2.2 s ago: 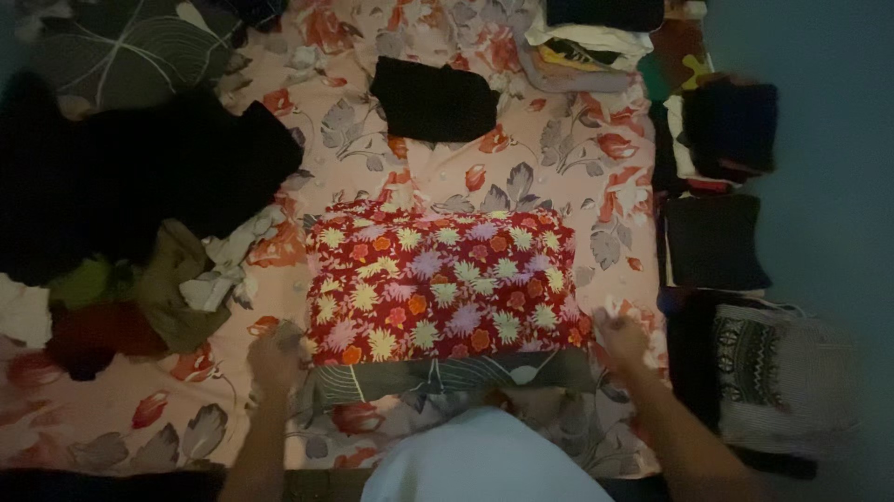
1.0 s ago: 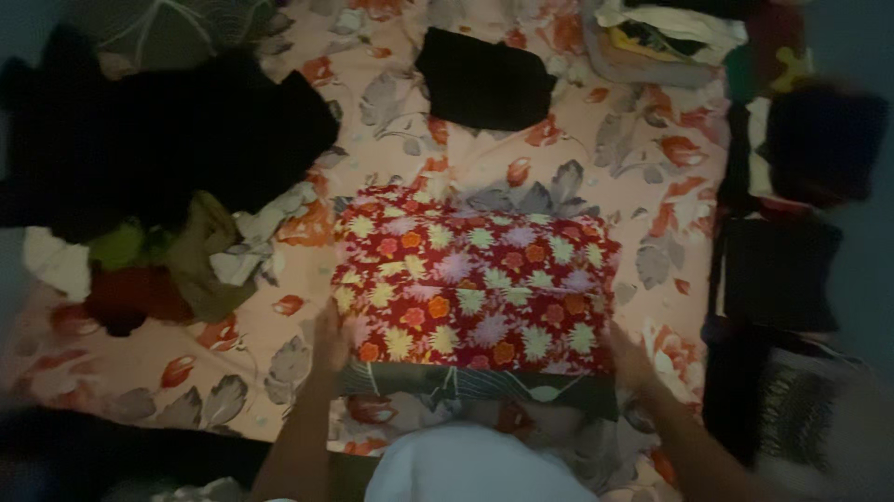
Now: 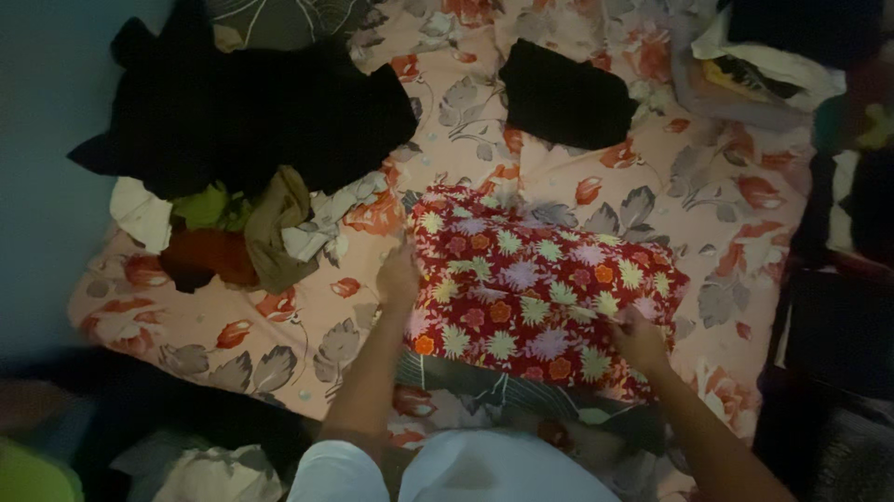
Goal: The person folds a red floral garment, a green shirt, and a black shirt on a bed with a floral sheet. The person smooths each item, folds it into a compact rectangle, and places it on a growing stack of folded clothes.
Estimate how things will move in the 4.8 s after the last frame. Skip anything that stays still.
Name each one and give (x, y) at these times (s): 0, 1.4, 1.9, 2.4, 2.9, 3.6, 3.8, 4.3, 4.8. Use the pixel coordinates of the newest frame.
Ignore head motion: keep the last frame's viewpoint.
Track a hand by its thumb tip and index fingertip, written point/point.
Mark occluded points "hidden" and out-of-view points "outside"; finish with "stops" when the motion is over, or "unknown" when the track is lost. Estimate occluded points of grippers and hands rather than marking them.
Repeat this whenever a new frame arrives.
red floral garment: (541, 296) (533, 297) (530, 302) (544, 308) (535, 303) (542, 312) (545, 310) (538, 330) (549, 326)
left hand: (415, 257)/(410, 248) (358, 305)/(366, 302) (374, 305)/(367, 294) (440, 281)/(444, 268) (425, 282)/(421, 263) (447, 223)/(449, 231) (445, 225)/(444, 225) (425, 281)/(419, 292) (438, 278)/(424, 257)
right hand: (610, 326)/(621, 319) (597, 327)/(601, 317) (600, 327)/(598, 317) (598, 338)/(596, 328) (663, 347)/(663, 335) (670, 269)/(662, 272) (686, 260)/(666, 265) (688, 330)/(681, 324) (666, 328)/(687, 315)

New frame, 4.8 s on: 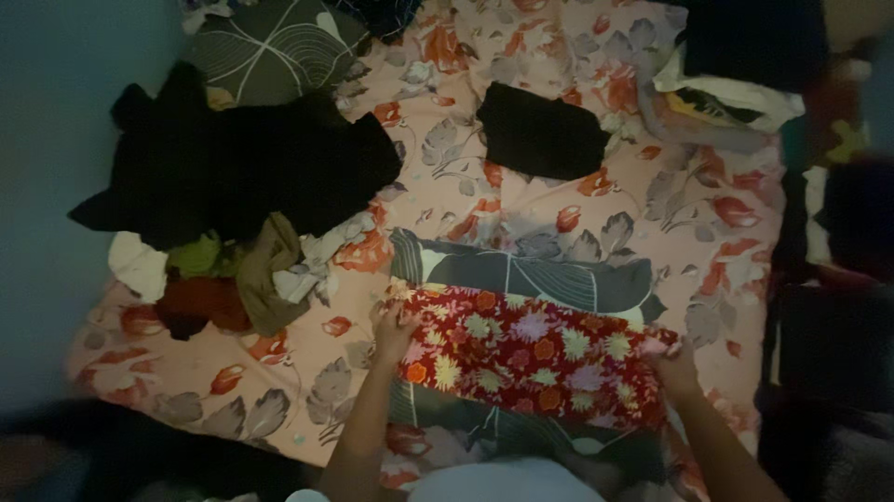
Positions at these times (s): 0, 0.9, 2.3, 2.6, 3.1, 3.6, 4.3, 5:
red floral garment: (531, 353) (507, 359) (500, 361) (510, 356) (510, 357) (510, 358) (521, 352) (506, 343)
left hand: (417, 314)/(403, 293) (379, 297)/(375, 290) (373, 269)/(369, 279) (367, 271)/(375, 276) (418, 338)/(428, 312) (401, 388)/(417, 371) (382, 294)/(387, 291) (378, 267)/(390, 269)
right hand: (644, 346)/(663, 331) (656, 330)/(649, 329) (656, 325)/(647, 323) (667, 322)/(650, 314) (661, 331)/(648, 325) (658, 395)/(667, 381) (509, 374)/(498, 370) (513, 337)/(504, 341)

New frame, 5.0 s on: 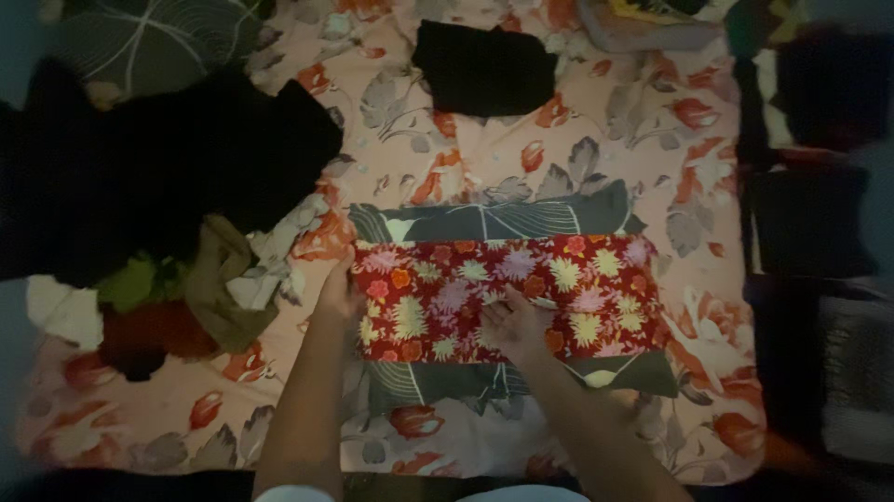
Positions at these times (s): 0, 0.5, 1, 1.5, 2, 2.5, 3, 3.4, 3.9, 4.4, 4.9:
red floral garment: (503, 297) (499, 300) (508, 305) (490, 303) (492, 295) (477, 282) (477, 277) (484, 284) (494, 292) (503, 301) (520, 304)
left hand: (352, 249)/(366, 249) (361, 280)/(352, 280) (393, 276)/(375, 262) (341, 267)/(332, 281) (335, 240)/(344, 252) (309, 215)/(325, 223) (321, 247)/(331, 250) (327, 290)/(330, 300) (345, 303)/(334, 298) (516, 323)/(508, 293) (622, 308)/(622, 278)
right hand: (509, 290)/(501, 296) (566, 310)/(558, 311) (656, 293)/(648, 303) (643, 255)/(646, 254) (644, 237)/(633, 242) (643, 227)/(628, 222) (630, 232)/(616, 234) (638, 249)/(636, 253) (653, 283)/(645, 281) (652, 296)/(643, 292) (671, 300)/(657, 298)

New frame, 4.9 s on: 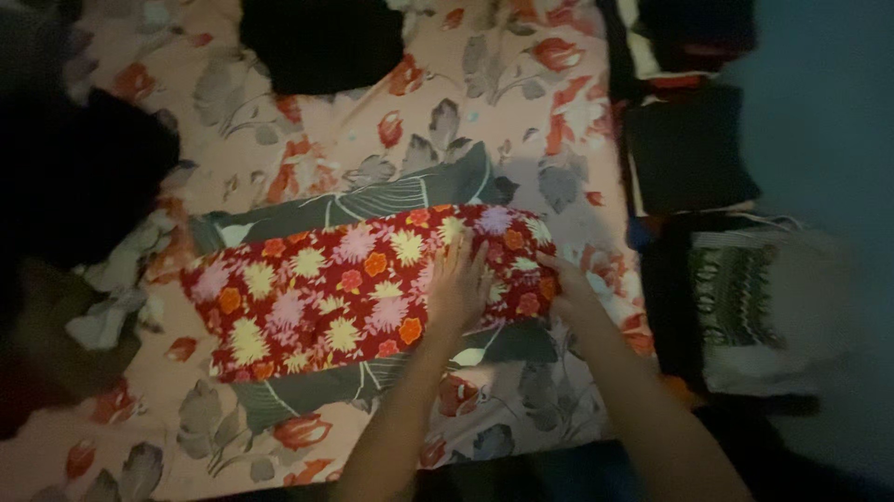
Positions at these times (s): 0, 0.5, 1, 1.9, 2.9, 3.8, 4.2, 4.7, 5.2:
red floral garment: (377, 289) (366, 290) (362, 292) (328, 305) (368, 288) (329, 294) (333, 295) (334, 197) (345, 296)
left hand: (477, 275)/(472, 243) (285, 276)/(249, 255) (500, 266)/(485, 229) (395, 301)/(352, 275) (426, 244)/(450, 234) (286, 292)/(322, 280) (272, 291)/(265, 283) (299, 197)/(297, 171) (247, 279)/(256, 273)
right hand: (539, 253)/(529, 252) (526, 254)/(515, 247) (531, 253)/(520, 250) (476, 287)/(470, 282) (440, 256)/(441, 236) (377, 308)/(374, 305) (400, 275)/(413, 258) (380, 271)/(367, 236) (396, 297)/(396, 286)

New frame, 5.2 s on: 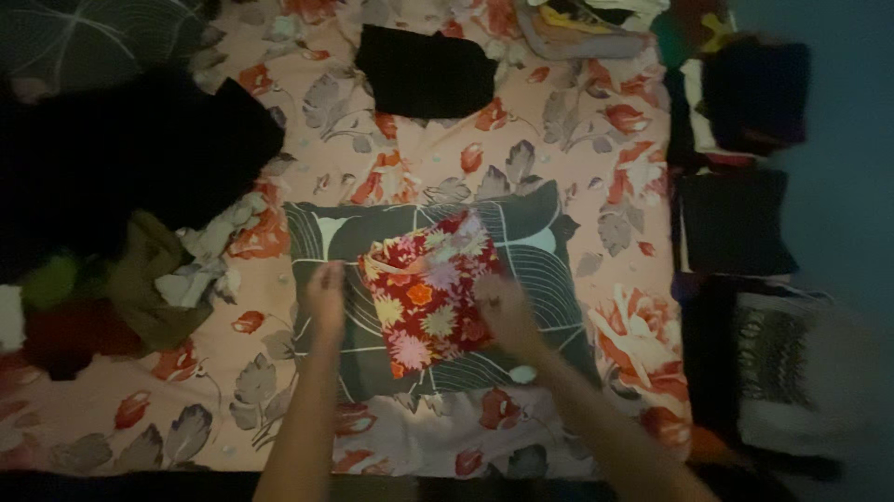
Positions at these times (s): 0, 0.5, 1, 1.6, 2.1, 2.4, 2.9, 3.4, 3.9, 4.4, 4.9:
red floral garment: (433, 293) (440, 286) (446, 274) (621, 282) outside (890, 181) outside outside (887, 139) (835, 177) (830, 281)
left hand: (340, 266)/(345, 263) (382, 255)/(375, 251) (369, 259)/(360, 264) (482, 275)/(478, 264) (699, 243)/(662, 223) (714, 212)/(694, 205) (740, 226)/(722, 198) (763, 245)/(773, 196) (772, 239)/(777, 194) (669, 351)/(665, 322) (549, 387)/(540, 366)
right hand: (480, 301)/(480, 291) (478, 234)/(482, 233) (483, 234)/(490, 229) (571, 262)/(572, 242) (809, 247)/(806, 235) (818, 220)/(831, 211) (770, 230)/(811, 204) (769, 212)/(799, 192) (783, 203)/(810, 178) (751, 235)/(792, 215) (530, 352)/(534, 327)

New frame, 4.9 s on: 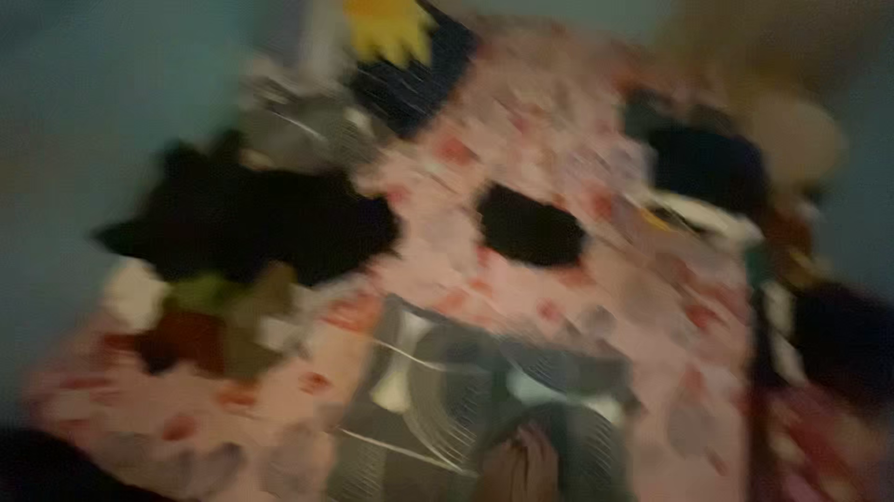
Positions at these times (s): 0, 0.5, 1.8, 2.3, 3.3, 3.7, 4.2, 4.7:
green shirt: (196, 296) (196, 296) (435, 318) (436, 285) (417, 250) (474, 369) (478, 364) (464, 354)
left hand: (526, 471)/(522, 445) (257, 330)/(266, 323) (273, 282)/(286, 260) (282, 253)/(262, 214) (173, 149)/(225, 170) (325, 209)/(322, 213) (357, 343)/(355, 344) (321, 355)/(333, 357)
right hand: (511, 429)/(520, 404) (282, 357)/(273, 329) (394, 259)/(389, 256) (559, 250)/(548, 234) (631, 267)/(605, 258) (576, 256)/(579, 253) (588, 402)/(614, 400) (594, 393)/(598, 404)

